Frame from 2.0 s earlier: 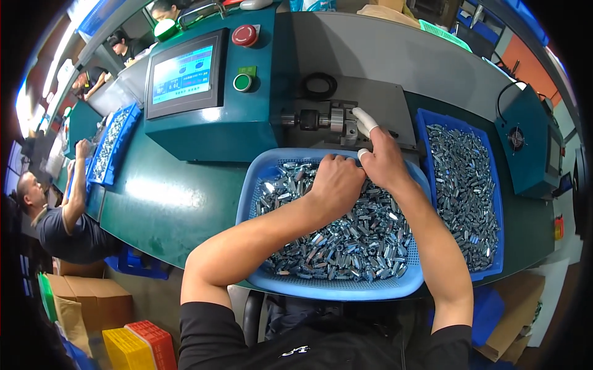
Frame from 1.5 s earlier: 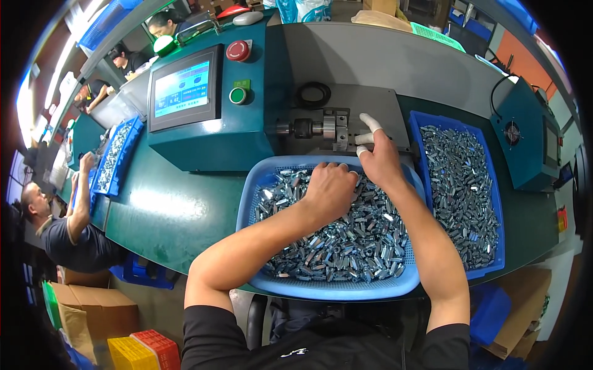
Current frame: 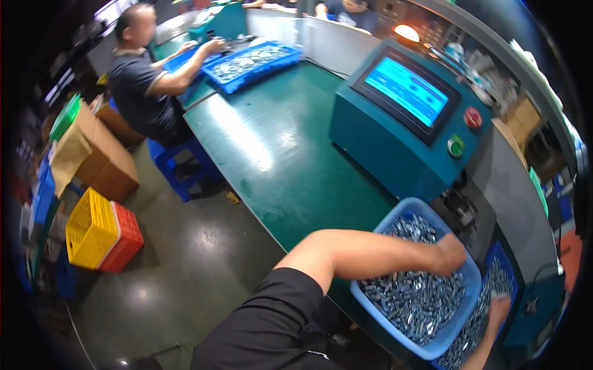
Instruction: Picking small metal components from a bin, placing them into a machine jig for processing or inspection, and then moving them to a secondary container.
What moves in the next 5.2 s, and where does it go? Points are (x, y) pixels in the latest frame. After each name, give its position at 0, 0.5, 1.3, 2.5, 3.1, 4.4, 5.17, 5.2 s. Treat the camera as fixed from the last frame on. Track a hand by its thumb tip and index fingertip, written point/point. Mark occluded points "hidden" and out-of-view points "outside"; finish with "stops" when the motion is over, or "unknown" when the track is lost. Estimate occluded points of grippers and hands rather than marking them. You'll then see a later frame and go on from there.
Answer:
small metal component: hidden (445, 255) (464, 220) hidden (457, 218) (497, 269) hidden hidden
left hand: (444, 270)/(446, 264) (443, 260)/(449, 253) (462, 218)/(467, 217) (430, 273)/(430, 264) (428, 278)/(427, 270) (434, 272)/(440, 269) (458, 245)/(460, 235) (463, 238)/(465, 229)
right hand: (494, 291)/(497, 294) (475, 233)/(480, 230) (467, 233)/(471, 229) (459, 242)/(466, 217) (464, 239)/(472, 220) (493, 265)/(497, 269) (474, 232)/(476, 233) (475, 232)/(477, 233)

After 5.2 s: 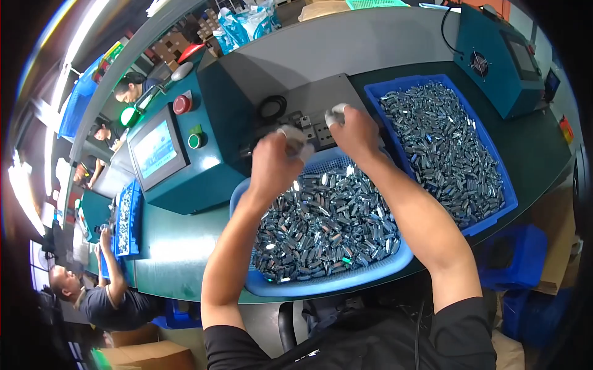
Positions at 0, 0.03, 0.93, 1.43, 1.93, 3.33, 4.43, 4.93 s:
small metal component: (302, 144) (298, 138) (301, 136) (301, 136) (301, 136) (408, 108) hidden hidden
left hand: (315, 155)/(306, 148) (311, 146)/(304, 138) (323, 176)/(318, 169) (327, 205)/(327, 202) (319, 206)/(323, 203) (337, 186)/(328, 178) (307, 129)/(303, 124) (309, 128)/(309, 117)
right hand: (329, 119)/(336, 115) (330, 118)/(336, 113) (332, 129)/(327, 106) (318, 146)/(302, 113) (332, 133)/(328, 107) (407, 110)/(418, 103) (334, 125)/(335, 114) (335, 128)/(337, 116)

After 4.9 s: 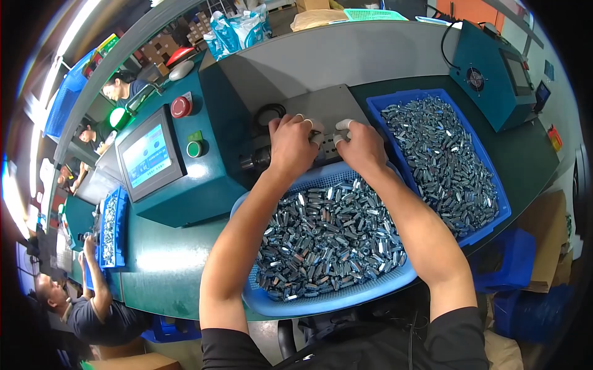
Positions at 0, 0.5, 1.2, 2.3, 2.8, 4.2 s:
small metal component: (317, 134) (312, 138) hidden (306, 147) (306, 147) hidden
left hand: (313, 139)/(314, 128) (308, 142)/(308, 134) (314, 155)/(316, 147) (341, 231)/(330, 223) (347, 214)/(339, 207) (333, 208)/(338, 198)
right hand: (340, 140)/(341, 128) (340, 139)/(341, 130) (341, 139)/(341, 126) (335, 149)/(329, 118) (337, 143)/(333, 114) (344, 127)/(356, 120)

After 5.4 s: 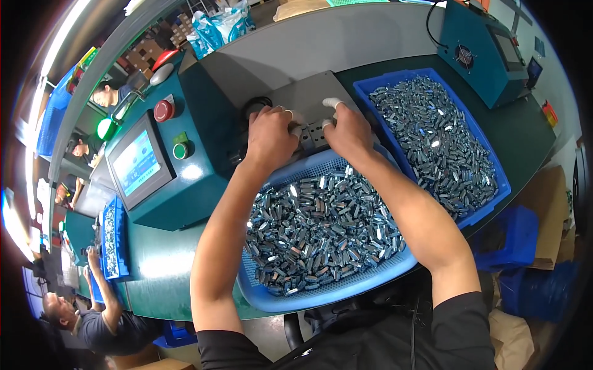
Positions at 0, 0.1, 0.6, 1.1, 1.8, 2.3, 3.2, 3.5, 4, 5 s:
small metal component: (297, 126) (296, 129) (285, 141) (285, 141) (285, 141) (285, 141) (397, 107) (374, 102) hidden hidden
left hand: (293, 129)/(297, 119) (291, 133)/(296, 123) (342, 217)/(329, 208) (333, 215)/(331, 212) (332, 216)/(326, 211) (335, 210)/(335, 202) (329, 201)/(329, 186) (324, 199)/(321, 186) (298, 139)/(299, 129) (335, 209)/(332, 205)
right hand: (327, 123)/(328, 104) (327, 122)/(327, 102) (322, 136)/(311, 103) (311, 143)/(296, 108) (319, 135)/(314, 107) (320, 121)/(318, 98) (399, 105)/(410, 102) (360, 100)/(366, 98) (323, 122)/(328, 111) (322, 141)/(304, 112)

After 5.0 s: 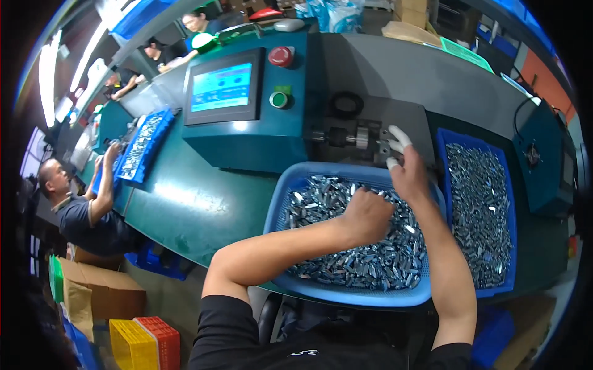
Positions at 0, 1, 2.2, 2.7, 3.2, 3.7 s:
small metal component: (373, 144) (373, 144) (473, 176) hidden hidden hidden
small metal component: hidden hidden hidden (369, 173) (374, 136) (366, 143)
left hand: (375, 223)/(374, 219) (378, 235)/(375, 225) (378, 216)/(381, 207) (376, 178)/(380, 170) (372, 139)/(379, 134) (391, 285)/(392, 242)
right hand: (394, 161)/(393, 129) (399, 166)/(397, 136) (470, 174)/(479, 180) (407, 139)/(414, 135) (399, 145)/(405, 138) (381, 158)/(383, 122)

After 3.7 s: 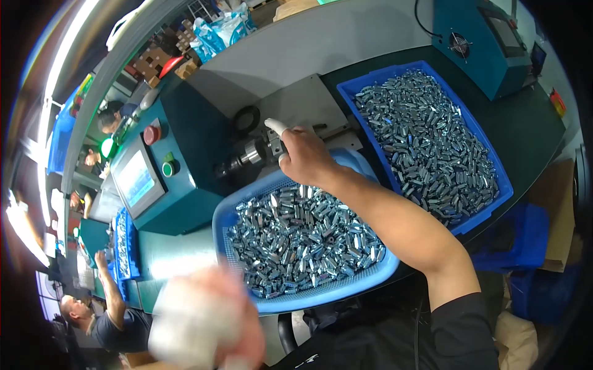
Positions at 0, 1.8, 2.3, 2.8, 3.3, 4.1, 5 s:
small metal component: (266, 151) hidden (385, 103) hidden hidden hidden hidden
small metal component: hidden hidden hidden (317, 200) (277, 135) hidden (276, 147)
left hand: (217, 316)/(189, 286) (343, 210)/(333, 196) (336, 216)/(333, 203) (315, 211)/(324, 198) (274, 140)/(275, 126) (273, 153)/(276, 142) (338, 224)/(328, 214)
right hand: (287, 154)/(271, 121) (282, 139)/(279, 109) (380, 107)/(391, 93) (306, 121)/(314, 106) (306, 129)/(307, 113) (308, 133)/(307, 115) (300, 155)/(284, 124)

